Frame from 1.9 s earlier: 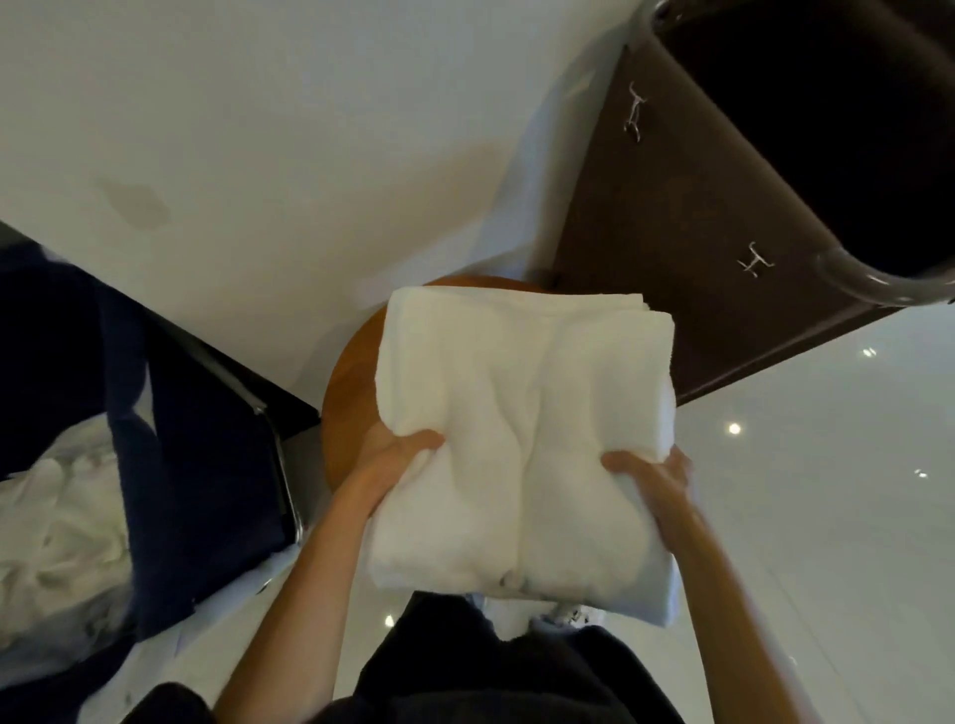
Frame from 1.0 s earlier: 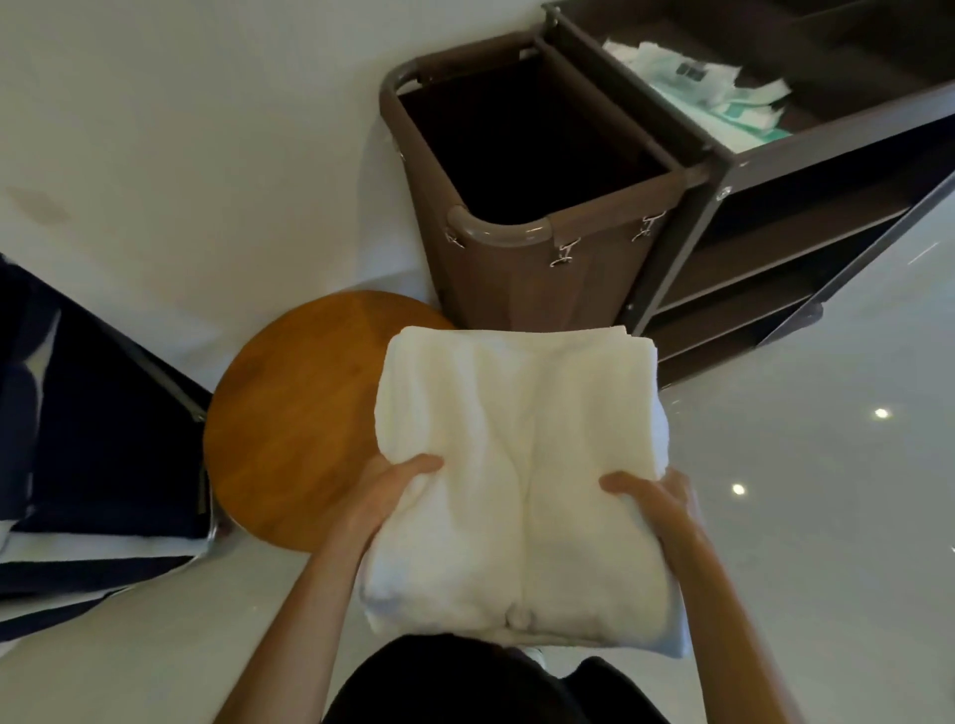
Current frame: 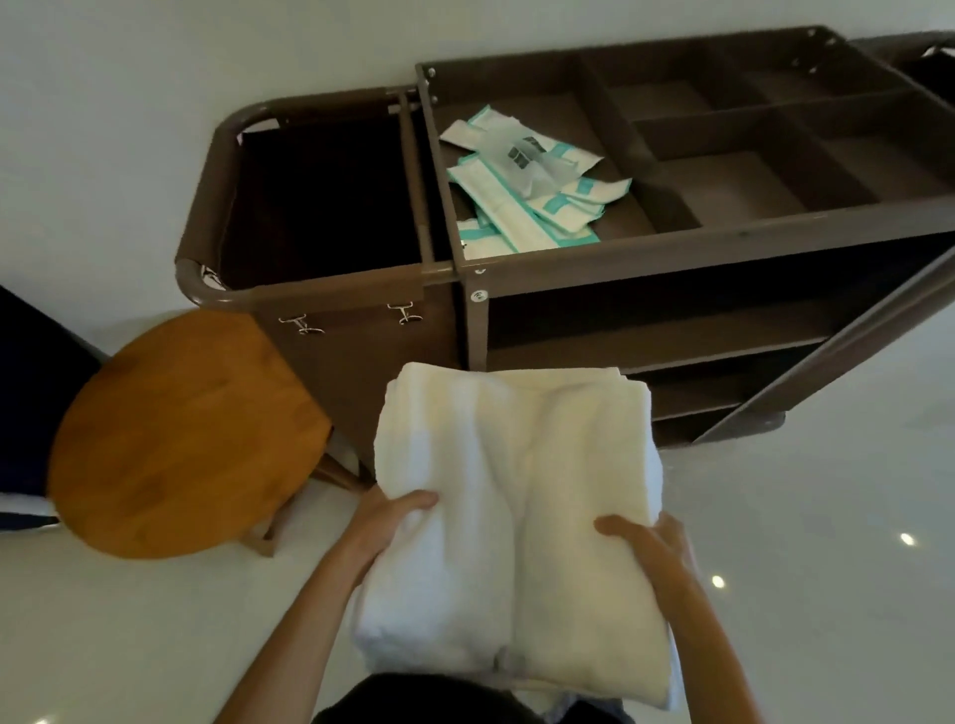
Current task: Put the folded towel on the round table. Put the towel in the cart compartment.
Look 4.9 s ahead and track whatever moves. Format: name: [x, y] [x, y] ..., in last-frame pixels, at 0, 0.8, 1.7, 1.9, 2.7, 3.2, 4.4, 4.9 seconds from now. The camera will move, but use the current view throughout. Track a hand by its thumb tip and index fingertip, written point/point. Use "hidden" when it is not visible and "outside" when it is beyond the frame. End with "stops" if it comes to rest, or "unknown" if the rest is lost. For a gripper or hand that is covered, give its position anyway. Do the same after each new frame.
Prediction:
folded white towel: [516, 525] [659, 421] [587, 371] [590, 372] [586, 366] [590, 364] [566, 337] [566, 337]
left hand: [447, 492]/[428, 475] [621, 383]/[598, 380] [546, 315]/[500, 332] [553, 333]/[512, 346] [534, 322]/[503, 330] [584, 359]/[561, 333] [600, 394]/[579, 387] [543, 519]/[522, 516]
right hand: [596, 523]/[610, 510] [788, 393]/[802, 383] [672, 306]/[683, 308] [686, 311]/[695, 312] [670, 303]/[679, 305] [673, 331]/[681, 306] [676, 354]/[666, 336] [577, 482]/[563, 468]

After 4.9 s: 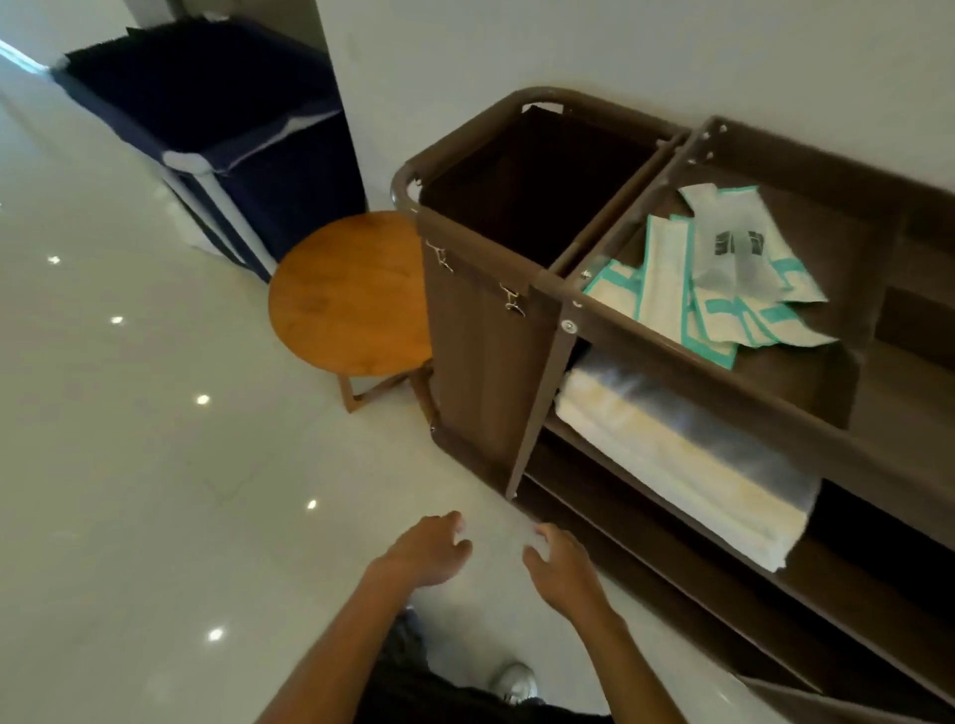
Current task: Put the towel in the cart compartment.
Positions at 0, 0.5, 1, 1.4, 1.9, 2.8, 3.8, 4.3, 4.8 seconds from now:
left hand: [469, 537]/[463, 522] [257, 476]/[261, 474] [133, 405]/[142, 409] [83, 347]/[92, 357] [77, 266]/[88, 277] [63, 154]/[72, 167] [160, 110]/[152, 109] [211, 158]/[212, 164] [215, 157]/[223, 161]
right hand: [525, 544]/[531, 525] [312, 444]/[332, 434] [190, 373]/[208, 366] [134, 315]/[149, 315] [126, 248]/[139, 256] [80, 134]/[94, 144] [170, 108]/[170, 115] [212, 152]/[213, 157] [221, 155]/[223, 163]

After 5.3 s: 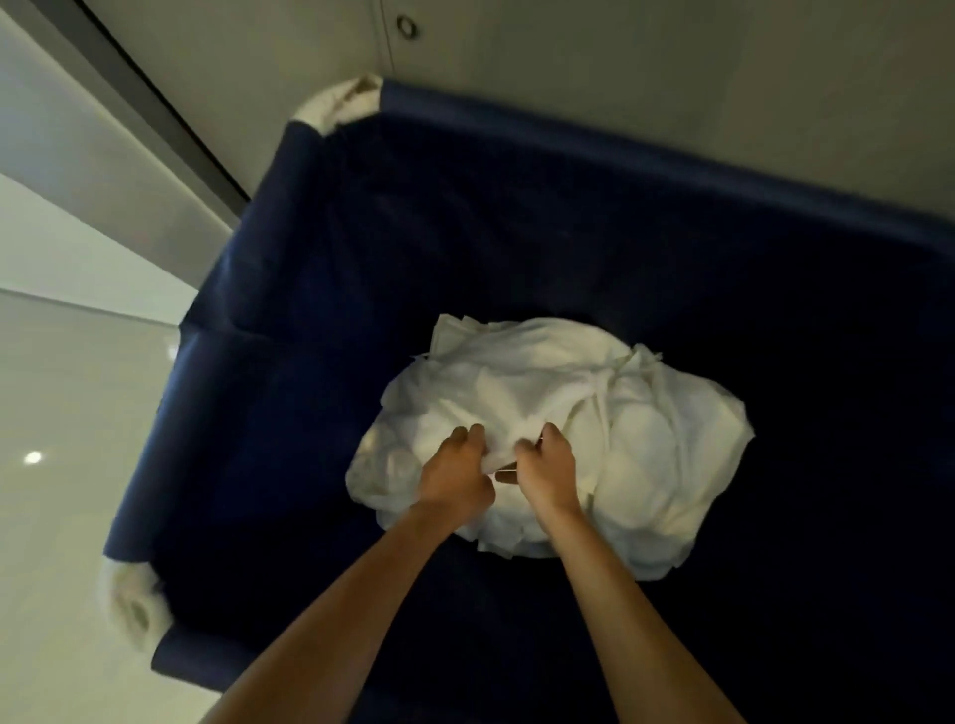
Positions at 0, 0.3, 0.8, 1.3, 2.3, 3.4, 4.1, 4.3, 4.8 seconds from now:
loose white towel: [500, 421] [524, 427] [553, 501] [625, 547] [571, 495] [570, 532] [584, 468] [577, 541] [562, 513]
left hand: [473, 474]/[483, 452] [523, 480]/[540, 460] [707, 523]/[763, 504] outside [860, 484]/[917, 470] [766, 547]/[826, 586] [569, 489]/[596, 423] [726, 594]/[789, 540] [625, 553]/[659, 554]
right hand: [525, 446]/[522, 441] [603, 477]/[626, 431] [716, 506]/[741, 534] outside [643, 567]/[648, 525] [779, 595]/[818, 623] [750, 569]/[815, 616] [752, 597]/[727, 591] [776, 598]/[815, 641]

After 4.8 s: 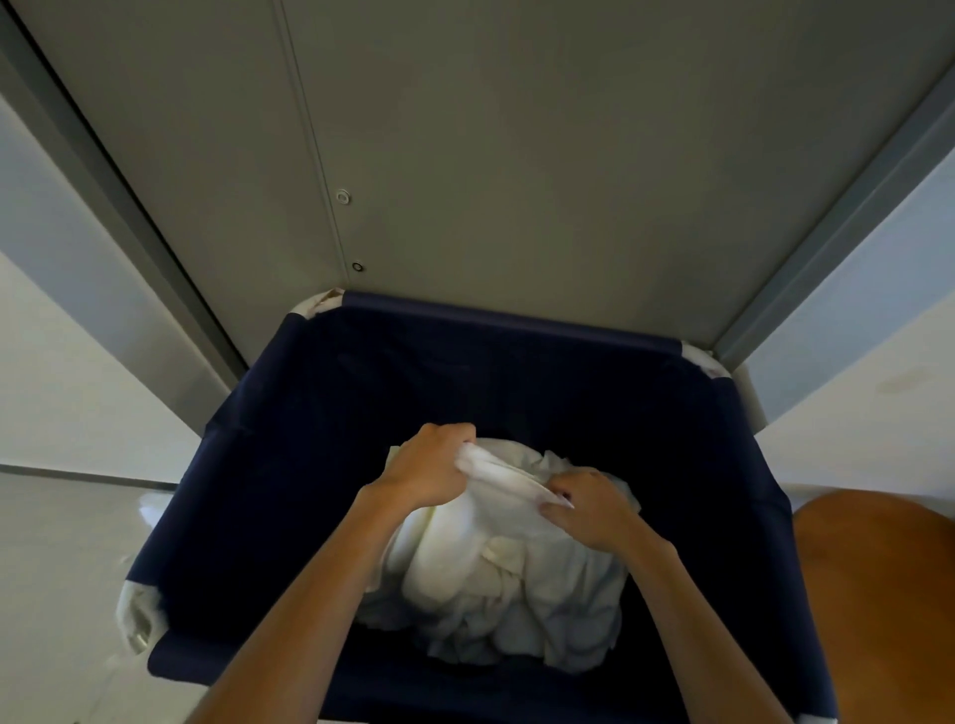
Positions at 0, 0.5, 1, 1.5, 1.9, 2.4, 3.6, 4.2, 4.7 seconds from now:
loose white towel: [460, 530] [480, 538] [487, 524] [491, 518] [493, 520] [498, 546] [515, 506] [522, 505] [510, 506]
left hand: [444, 463]/[460, 461] [501, 469]/[503, 468] [518, 457]/[515, 459] [509, 441]/[504, 455] [520, 460]/[520, 457] [517, 474]/[515, 465] [454, 457]/[460, 444] [430, 478]/[435, 469] [435, 457]/[450, 461]
right hand: [539, 501]/[557, 516] [517, 464]/[512, 469] [526, 454]/[530, 465] [547, 456]/[523, 448] [539, 455]/[543, 452] [539, 467]/[553, 468] [607, 433]/[603, 421] [619, 423]/[624, 411] [597, 424]/[604, 417]

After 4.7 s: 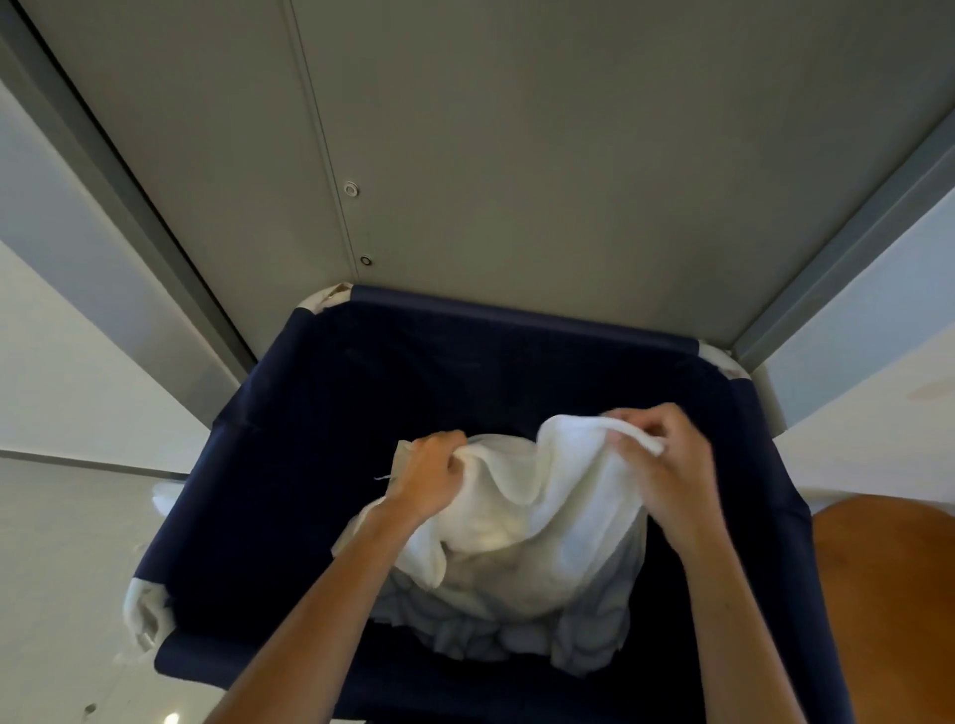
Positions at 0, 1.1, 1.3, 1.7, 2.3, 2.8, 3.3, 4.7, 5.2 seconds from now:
loose white towel: [519, 515] [510, 521] [509, 520] [502, 526] [493, 562] [507, 543] [513, 516] [503, 434] [507, 429]
left hand: [442, 461]/[458, 466] [388, 498]/[390, 483] [389, 513]/[389, 497] [450, 511]/[442, 504] [509, 521]/[504, 521] [494, 498]/[508, 496] [436, 502]/[445, 459] [357, 271]/[349, 266] [353, 280]/[343, 287]
right hand: [612, 434]/[619, 426] [600, 450]/[609, 455] [600, 441]/[607, 443] [572, 490]/[579, 500] [487, 539]/[513, 511] [547, 518]/[541, 501] [588, 484]/[581, 467] [717, 347]/[715, 342] [749, 330]/[755, 315]

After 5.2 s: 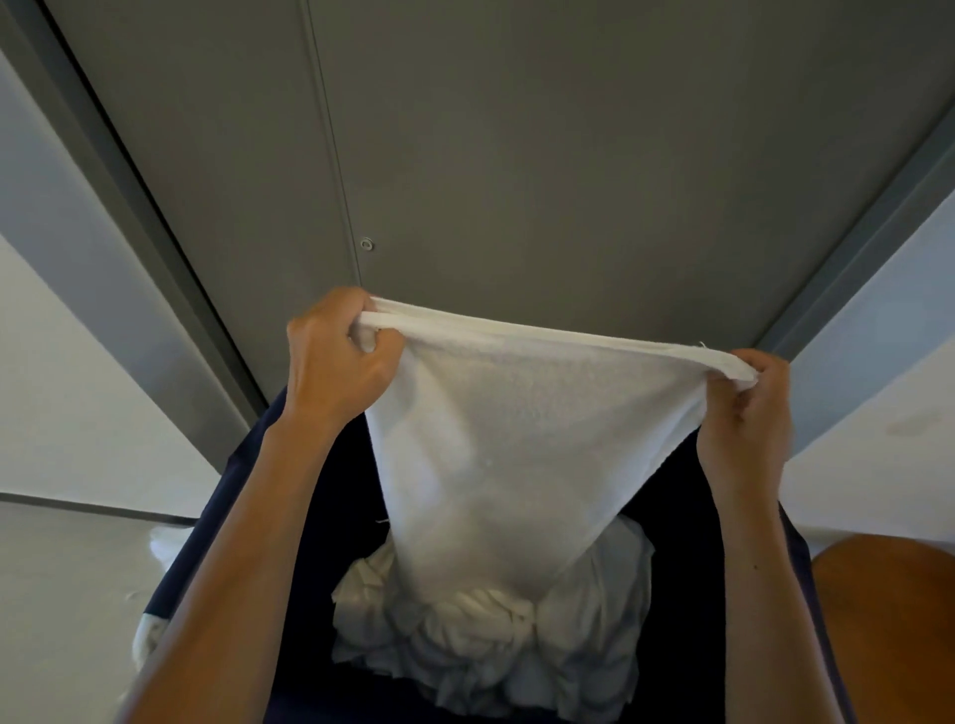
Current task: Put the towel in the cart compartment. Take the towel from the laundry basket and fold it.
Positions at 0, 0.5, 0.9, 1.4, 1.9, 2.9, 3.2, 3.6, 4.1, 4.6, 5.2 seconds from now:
loose white towel: [515, 455] [515, 477] [502, 475] [512, 483] [672, 573] outside outside outside outside outside outside
left hand: [381, 324]/[372, 330] [392, 362]/[376, 345] [385, 381]/[389, 356] [412, 362]/[430, 343] [594, 364]/[588, 385] outside outside outside outside outside outside
right hand: [725, 366]/[729, 354] [664, 422]/[684, 364] [659, 433]/[661, 421] [681, 461]/[701, 432] [894, 536]/[867, 523] outside outside outside outside outside outside

